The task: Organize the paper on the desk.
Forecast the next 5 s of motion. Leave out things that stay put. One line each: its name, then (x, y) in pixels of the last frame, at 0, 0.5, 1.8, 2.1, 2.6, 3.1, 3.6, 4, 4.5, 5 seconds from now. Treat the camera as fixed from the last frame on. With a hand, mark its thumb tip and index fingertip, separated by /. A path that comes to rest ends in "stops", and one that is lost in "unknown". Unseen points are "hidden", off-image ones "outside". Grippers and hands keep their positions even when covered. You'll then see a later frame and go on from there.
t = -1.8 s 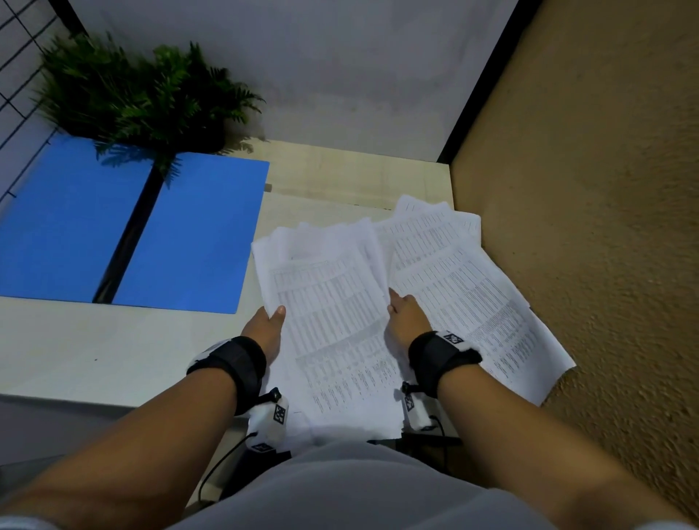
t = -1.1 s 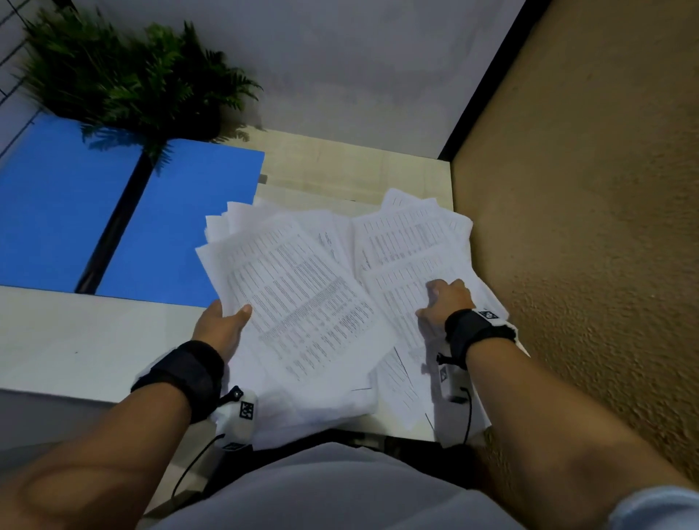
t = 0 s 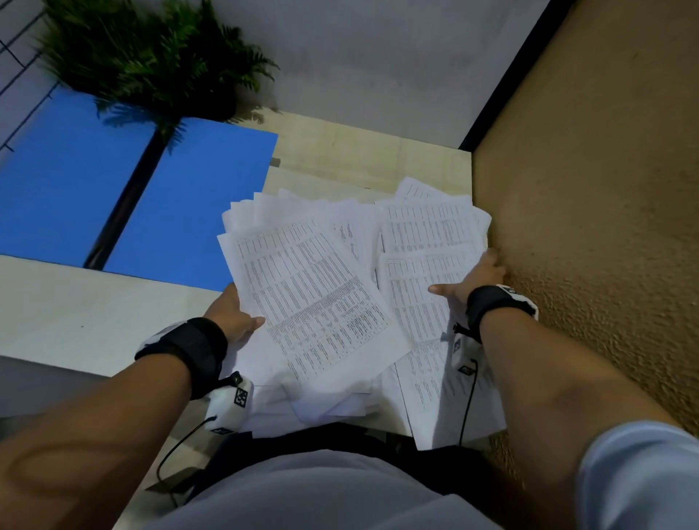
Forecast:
stack of printed white paper: (322, 306) (323, 305) (340, 314) (337, 315) (319, 301) (319, 300) (327, 308) (334, 303) (338, 304) (341, 302)
left hand: (264, 323)/(254, 285) (258, 315)/(251, 282) (249, 272)/(256, 266) (249, 269)/(252, 265) (270, 300)/(249, 283) (263, 315)/(254, 292) (278, 320)/(269, 300) (290, 307)/(274, 298) (279, 311)/(268, 293) (303, 300)/(289, 284)
right hand: (431, 290)/(488, 253) (478, 253)/(478, 248) (429, 286)/(425, 290) (415, 300)/(414, 316) (394, 277)/(401, 277) (441, 286)/(445, 284) (484, 228)/(493, 214) (398, 287)/(404, 280) (393, 282)/(408, 280) (385, 282)/(405, 276)

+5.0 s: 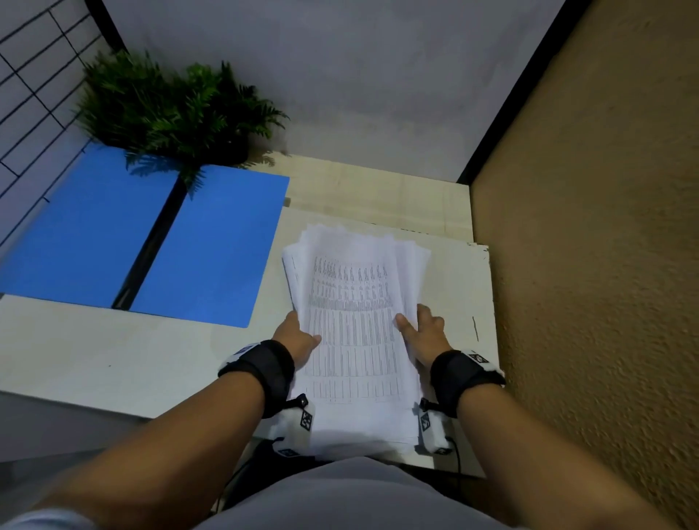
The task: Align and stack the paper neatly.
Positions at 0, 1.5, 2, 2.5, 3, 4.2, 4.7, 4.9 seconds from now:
stack of printed white paper: (355, 333) (385, 256) (393, 256) (394, 266) (399, 271) (404, 269) (401, 268) (399, 268)
left hand: (319, 333)/(304, 318) (342, 252)/(328, 201) (362, 235)/(338, 184) (336, 181)/(312, 153) (360, 187)/(342, 154) (331, 165)/(338, 173) (358, 186)/(341, 165) (379, 234)/(345, 174)
right hand: (397, 314)/(415, 307) (438, 259)/(477, 229) (521, 230)/(540, 208) (534, 220)/(532, 217) (515, 237)/(516, 218) (533, 243)/(527, 233) (500, 234)/(499, 218) (492, 232)/(494, 216)

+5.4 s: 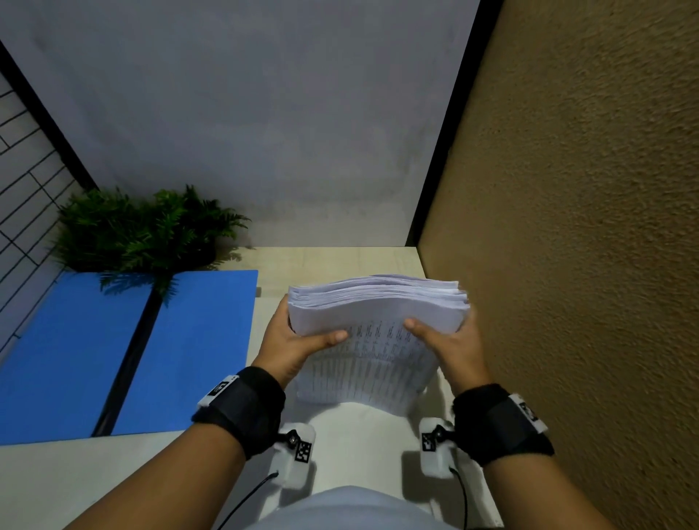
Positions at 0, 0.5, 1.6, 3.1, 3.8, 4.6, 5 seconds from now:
stack of printed white paper: (371, 339) (361, 336) (354, 329) (365, 319) (355, 319) (361, 312) (360, 314)
left hand: (346, 334)/(322, 293) (340, 318)/(314, 288) (289, 273)/(303, 256) (346, 306)/(333, 286) (342, 315)/(302, 270) (342, 320)/(327, 287) (338, 308)/(328, 289)
right hand: (402, 325)/(440, 285) (403, 318)/(450, 282) (408, 306)/(417, 280) (384, 322)/(398, 301) (394, 293)/(414, 269) (386, 296)/(454, 253) (384, 314)/(397, 294)

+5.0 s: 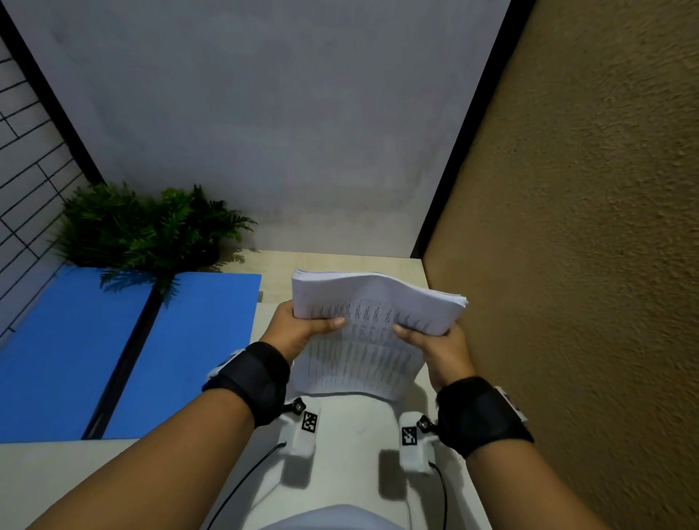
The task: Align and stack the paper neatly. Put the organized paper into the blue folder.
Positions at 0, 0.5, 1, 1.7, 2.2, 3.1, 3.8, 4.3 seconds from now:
stack of printed white paper: (367, 331) (360, 354) (357, 356) (355, 369) (355, 356) (295, 336) (271, 358) (242, 383)
blue folder with black spine: (128, 353) (128, 353) (128, 353) (128, 353) (128, 353) (128, 353) (146, 368) (169, 399)
left hand: (344, 323)/(335, 302) (330, 343)/(320, 314) (337, 352)/(321, 317) (333, 358)/(318, 333) (334, 353)/(321, 330) (263, 341)/(260, 331) (130, 437)/(126, 440) (120, 453)/(128, 443)
right hand: (393, 333)/(405, 311) (387, 353)/(403, 326) (382, 369)/(399, 334) (377, 372)/(394, 349) (378, 363)/(394, 340) (337, 393)/(339, 372) (294, 410)/(300, 390) (264, 428)/(274, 413)

